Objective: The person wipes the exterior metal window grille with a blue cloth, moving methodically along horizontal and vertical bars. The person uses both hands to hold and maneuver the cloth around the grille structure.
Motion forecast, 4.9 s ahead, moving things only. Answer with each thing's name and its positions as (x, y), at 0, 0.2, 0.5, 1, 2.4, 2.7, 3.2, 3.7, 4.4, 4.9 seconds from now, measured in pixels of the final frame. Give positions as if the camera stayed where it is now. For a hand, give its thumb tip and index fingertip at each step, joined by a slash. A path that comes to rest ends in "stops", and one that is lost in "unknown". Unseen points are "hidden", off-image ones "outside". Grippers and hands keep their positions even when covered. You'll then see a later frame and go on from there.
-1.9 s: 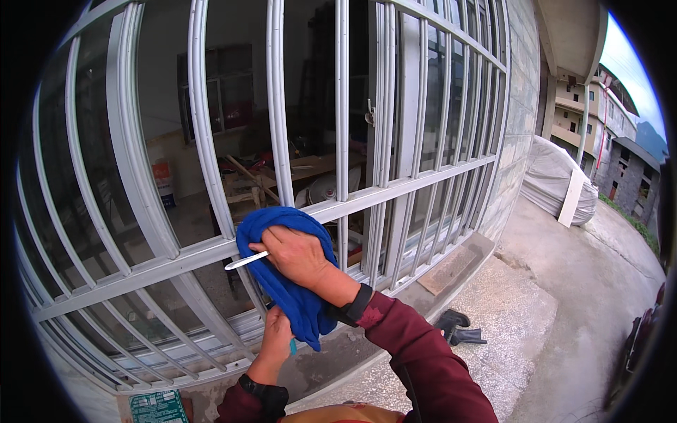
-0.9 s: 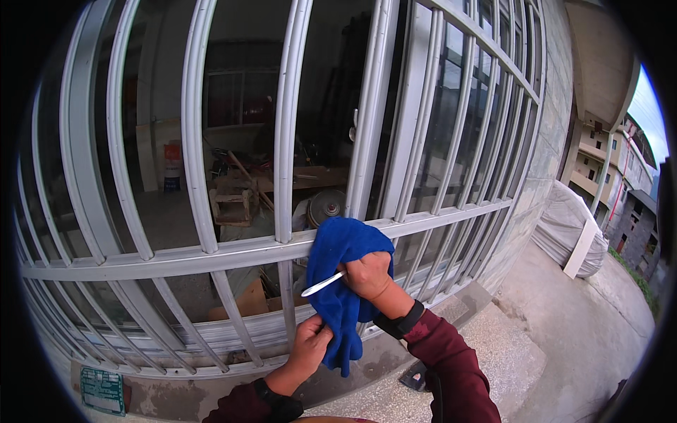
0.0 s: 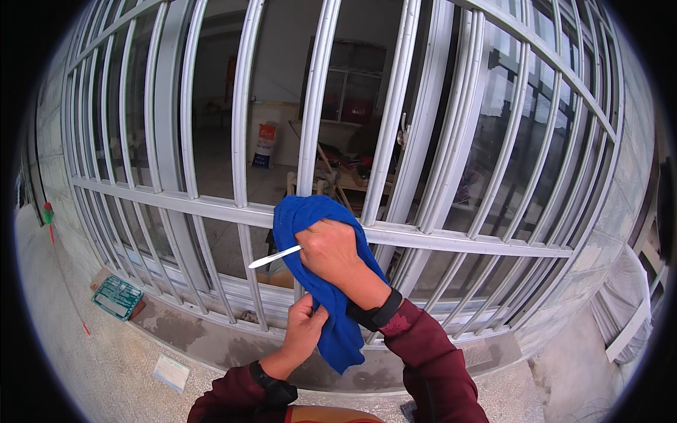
blue cloth: (323, 280) (316, 251) (357, 276) (354, 293) (369, 208) (385, 248) (441, 257) (454, 172) (446, 201) (407, 233)
thin silver metal tool: (275, 256) (279, 263) (333, 254) (355, 267) (393, 119) (422, 191) (456, 183) (469, 36) (468, 116) (381, 218)
left hand: (328, 304)/(332, 302) (325, 302)/(328, 302) (349, 314)/(355, 314) (338, 316)/(347, 315) (344, 289)/(355, 289) (352, 304)/(359, 312) (342, 296)/(350, 294) (346, 291)/(352, 288) (337, 314)/(344, 314) (326, 325)/(333, 325)
right hand: (308, 243)/(306, 242) (312, 251)/(310, 250) (362, 247)/(364, 252) (378, 255)/(379, 260) (391, 141)/(399, 141) (407, 198)/(410, 185) (463, 184)/(468, 182) (482, 68)/(486, 71) (459, 144)/(469, 138) (407, 218)/(410, 216)

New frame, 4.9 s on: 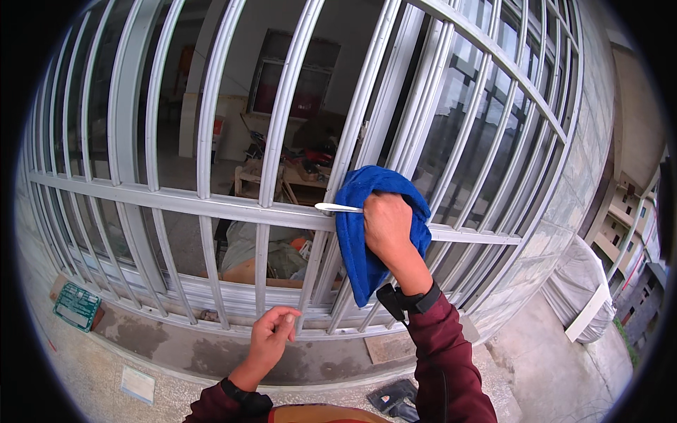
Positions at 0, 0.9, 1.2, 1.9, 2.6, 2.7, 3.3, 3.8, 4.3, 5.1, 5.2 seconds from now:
blue cloth: (365, 222) (305, 253) (321, 261) (355, 247) (349, 253) (341, 253) (336, 272) (347, 257) (389, 272) (371, 244) (361, 255)
thin silver metal tool: (340, 208) (287, 238) (318, 264) hidden hidden hidden (370, 283) (315, 264) (402, 276) (338, 259) (340, 248)
left hand: (292, 316)/(298, 316) (270, 322)/(275, 320) (246, 323)/(252, 322) (278, 328)/(284, 330) (252, 328)/(258, 328) (247, 328)/(253, 328) (268, 327)/(273, 329) (299, 333)/(303, 335) (303, 327)/(307, 328) (296, 329)/(299, 327) (293, 329)/(295, 327)
right hand: (365, 208)/(367, 206) (315, 229)/(318, 231) (331, 245)/(329, 239) (365, 167)/(352, 173) (366, 177)/(361, 184) (371, 186)/(368, 194) (355, 240)/(354, 227) (337, 245)/(335, 233) (400, 244)/(403, 223) (362, 241)/(361, 228) (368, 237)/(365, 225)

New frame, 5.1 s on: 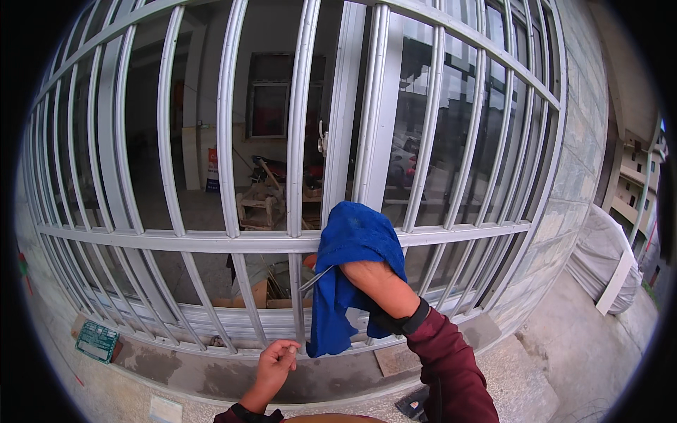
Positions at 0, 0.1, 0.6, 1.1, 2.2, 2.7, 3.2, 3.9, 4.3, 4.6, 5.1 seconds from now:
blue cloth: (349, 259) (338, 273) (354, 267) (437, 293) (332, 275) (394, 265) (423, 269) (411, 261) (409, 300) (416, 301) (397, 336)
thin silver metal tool: (316, 278) (315, 267) (333, 281) (478, 296) (332, 314) (411, 304) hidden hidden hidden (501, 319) (428, 381)
left hand: (293, 349)/(297, 347) (291, 349)/(294, 347) (285, 352)/(291, 352) (298, 341)/(303, 342) (327, 327)/(328, 329) (385, 337)/(373, 319) (393, 319)/(384, 306) (359, 288)/(357, 273) (366, 261)/(367, 259) (389, 245)/(394, 247) (404, 272)/(405, 272)
right hand: (339, 257)/(336, 244) (342, 253)/(339, 241) (345, 248)/(350, 242) (440, 264)/(449, 243) (352, 296)/(337, 280) (381, 278)/(376, 257) (420, 251)/(425, 224) (415, 243)/(415, 226) (433, 312)/(423, 311) (462, 312)/(446, 312) (404, 361)/(398, 354)

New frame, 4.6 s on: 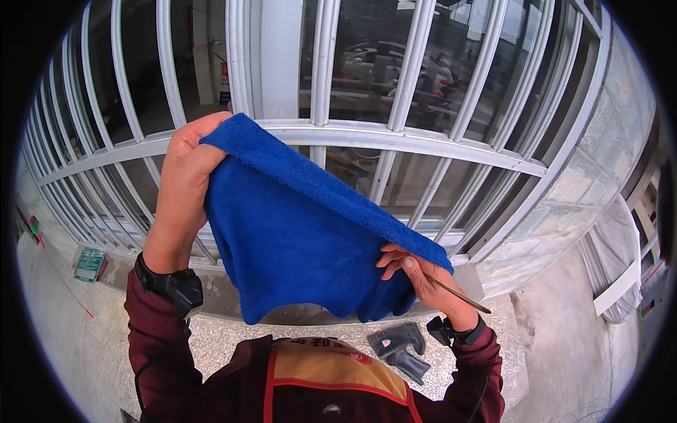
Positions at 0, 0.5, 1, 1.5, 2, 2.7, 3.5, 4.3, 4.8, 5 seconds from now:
blue cloth: (301, 227) (297, 269) (318, 283) (247, 210) (272, 178) (274, 203) (274, 255) (227, 190) (249, 261) (239, 269)
thin silver metal tool: (457, 294) (352, 336) (411, 282) (275, 258) (271, 226) (280, 241) (291, 299) (240, 231) (256, 281) (262, 297)
small teal-handled tool: hidden (251, 251) hidden hidden hidden hidden hidden hidden (214, 298) (207, 307)
left hand: (237, 138)/(248, 142) (279, 181)/(286, 182) (274, 272)/(272, 259) (230, 227)/(232, 218) (254, 162)/(248, 146) (256, 190)/(254, 189) (257, 260)/(257, 252) (215, 194)/(208, 180) (243, 269)/(242, 258) (234, 283)/(228, 265)
right hand: (398, 263)/(381, 254) (330, 302)/(322, 291) (362, 262)/(331, 261) (262, 196)/(263, 176) (268, 169)/(274, 151) (275, 188)/(277, 177) (286, 256)/(287, 243) (227, 187)/(230, 174) (259, 252)/(259, 254) (247, 266)/(246, 261)

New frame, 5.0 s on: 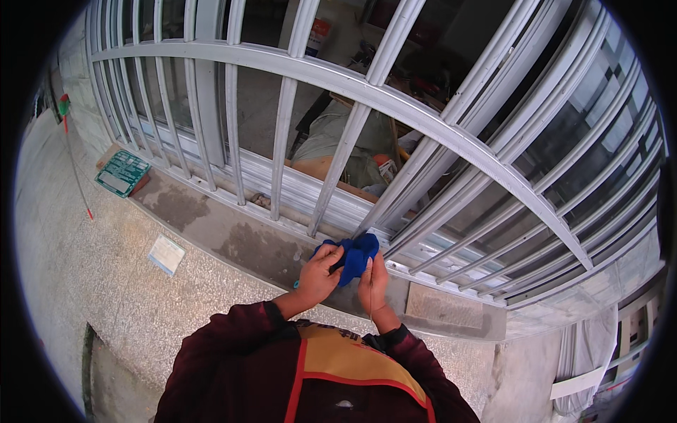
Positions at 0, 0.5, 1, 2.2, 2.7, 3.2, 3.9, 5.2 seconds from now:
blue cloth: (354, 256) (328, 247) (316, 259) (310, 256) (310, 255) (309, 260) (306, 254) (303, 258)
thin silver metal tool: (371, 291) hidden hidden (320, 263) (316, 249) (305, 242) hidden hidden
small teal-handled tool: (297, 283) hidden hidden hidden (244, 260) (242, 266) hidden hidden
left hand: (341, 267)/(343, 247) (310, 249)/(304, 222) (299, 271)/(300, 253) (290, 240)/(287, 238) (286, 224)/(281, 225) (287, 241)/(283, 236) (287, 241)/(288, 233) (292, 254)/(297, 240)
right hand: (366, 256)/(363, 250) (322, 239)/(322, 233) (320, 255)/(328, 259) (317, 288)/(316, 286) (326, 271)/(322, 255) (321, 264)/(312, 244) (315, 269)/(307, 245) (318, 256)/(306, 239)

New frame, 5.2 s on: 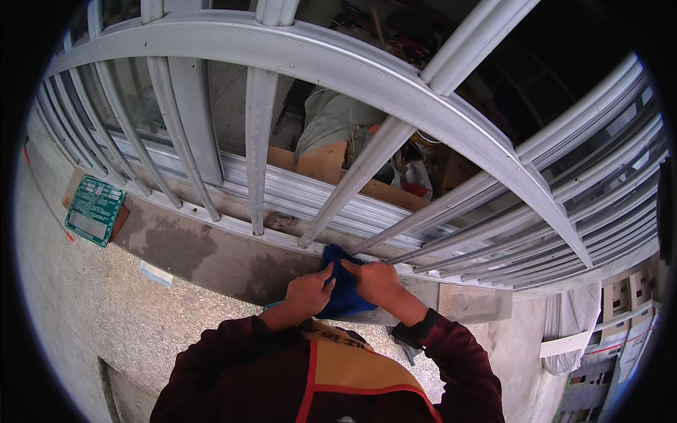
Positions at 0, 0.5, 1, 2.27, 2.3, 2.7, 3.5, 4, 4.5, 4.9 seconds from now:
blue cloth: (341, 283) (338, 284) (332, 281) (339, 284) (339, 284) (338, 283) (314, 281) (321, 286) stops
small teal-handled tool: hidden hidden hidden hidden hidden (258, 317) hidden hidden (246, 301) (246, 304)
left hand: (329, 282)/(329, 262) (325, 278)/(324, 259) (314, 275)/(312, 256) (323, 294)/(326, 274) (325, 295)/(328, 274) (324, 295)/(328, 276) (294, 287)/(292, 267) (293, 301)/(295, 282) (301, 266)/(288, 257) (292, 267)/(287, 257)
right hand: (357, 279)/(340, 259) (349, 274)/(333, 255) (339, 269)/(322, 248) (360, 275)/(336, 259) (361, 275)/(337, 259) (356, 276)/(333, 260) (324, 271)/(305, 254) (345, 278)/(323, 264) (335, 276)/(312, 258) (333, 273)/(309, 255)

